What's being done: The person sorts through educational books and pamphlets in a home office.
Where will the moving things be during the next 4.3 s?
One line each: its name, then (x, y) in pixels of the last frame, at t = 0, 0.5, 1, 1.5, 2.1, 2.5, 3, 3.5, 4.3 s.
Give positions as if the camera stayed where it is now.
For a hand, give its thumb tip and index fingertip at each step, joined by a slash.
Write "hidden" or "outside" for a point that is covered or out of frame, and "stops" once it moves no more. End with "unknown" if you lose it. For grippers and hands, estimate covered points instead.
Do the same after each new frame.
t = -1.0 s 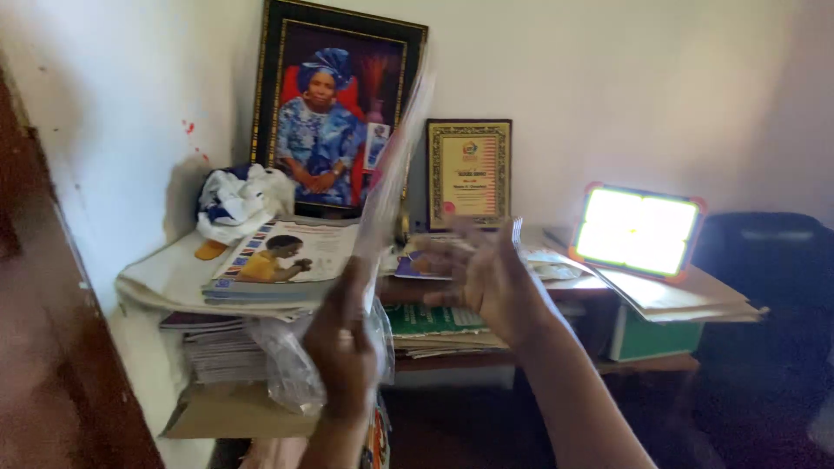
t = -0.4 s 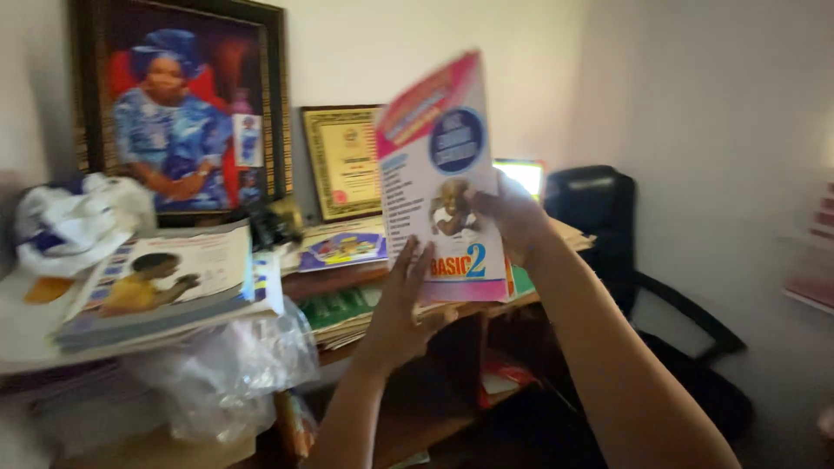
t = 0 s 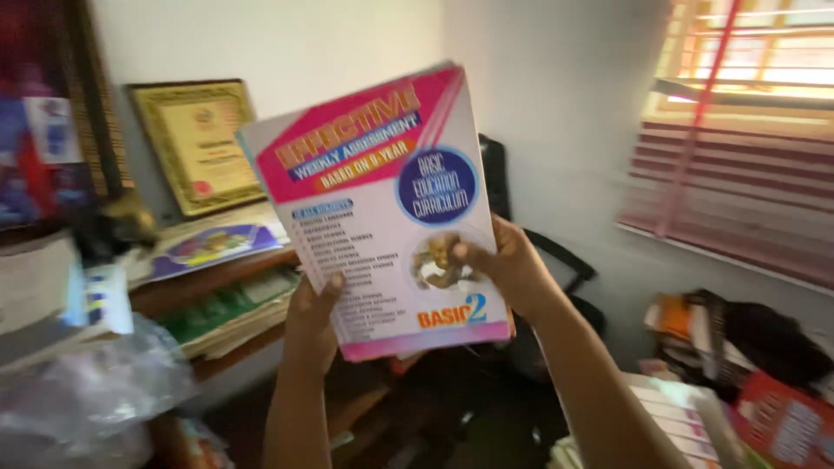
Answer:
pink and white Basic 2 workbook bundle: (384, 219) (605, 277) (812, 320) outside (777, 321) (774, 341) (754, 355) (730, 397) (731, 399)
left hand: (340, 278)/(345, 262) (569, 311)/(566, 294) (797, 360)/(789, 351) (822, 359)/(810, 348) (783, 333)/(770, 330) (778, 359)/(762, 352) (733, 380)/(733, 373) (703, 395)/(690, 391) (709, 403)/(712, 402)
right hand: (459, 248)/(449, 228) (686, 338)/(674, 330) outside outside outside outside outside/(820, 372) (791, 433)/(787, 429) (804, 431)/(808, 407)

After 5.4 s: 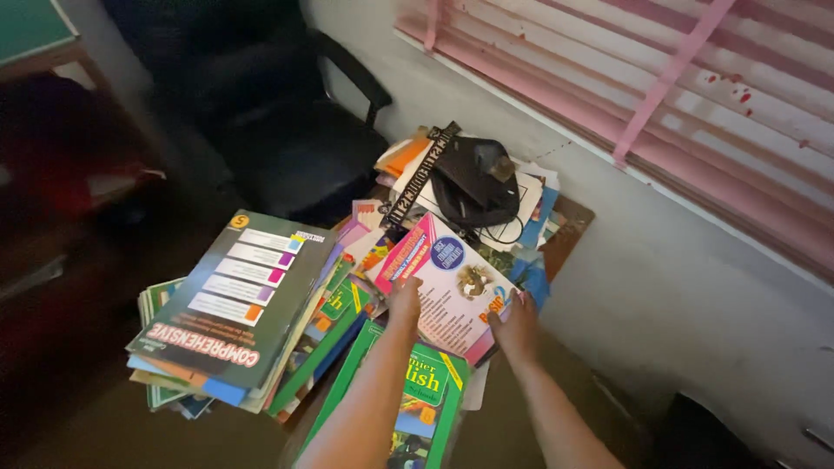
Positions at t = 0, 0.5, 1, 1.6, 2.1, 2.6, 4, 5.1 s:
green Premier English textbook bundle: (409, 410) (409, 410) (384, 426) (404, 448) (435, 445) (469, 464) (517, 447) (373, 442)
purple Understanding Mathematics 4 textbook: hidden hidden hidden hidden hidden (368, 436) (320, 363) (232, 354)
left hand: (418, 281)/(413, 276) (340, 286)/(344, 278) (350, 372)/(341, 369) (343, 425)/(336, 395) (353, 425)/(342, 400) outside/(433, 425) (291, 367)/(278, 327) (185, 379)/(161, 337)
right hand: (490, 312)/(516, 287) (455, 299)/(463, 280) (432, 384)/(477, 349) (472, 419)/(483, 413) (500, 419)/(504, 410) (510, 431)/(496, 422) (559, 462)/(516, 433) (409, 410)/(453, 400)

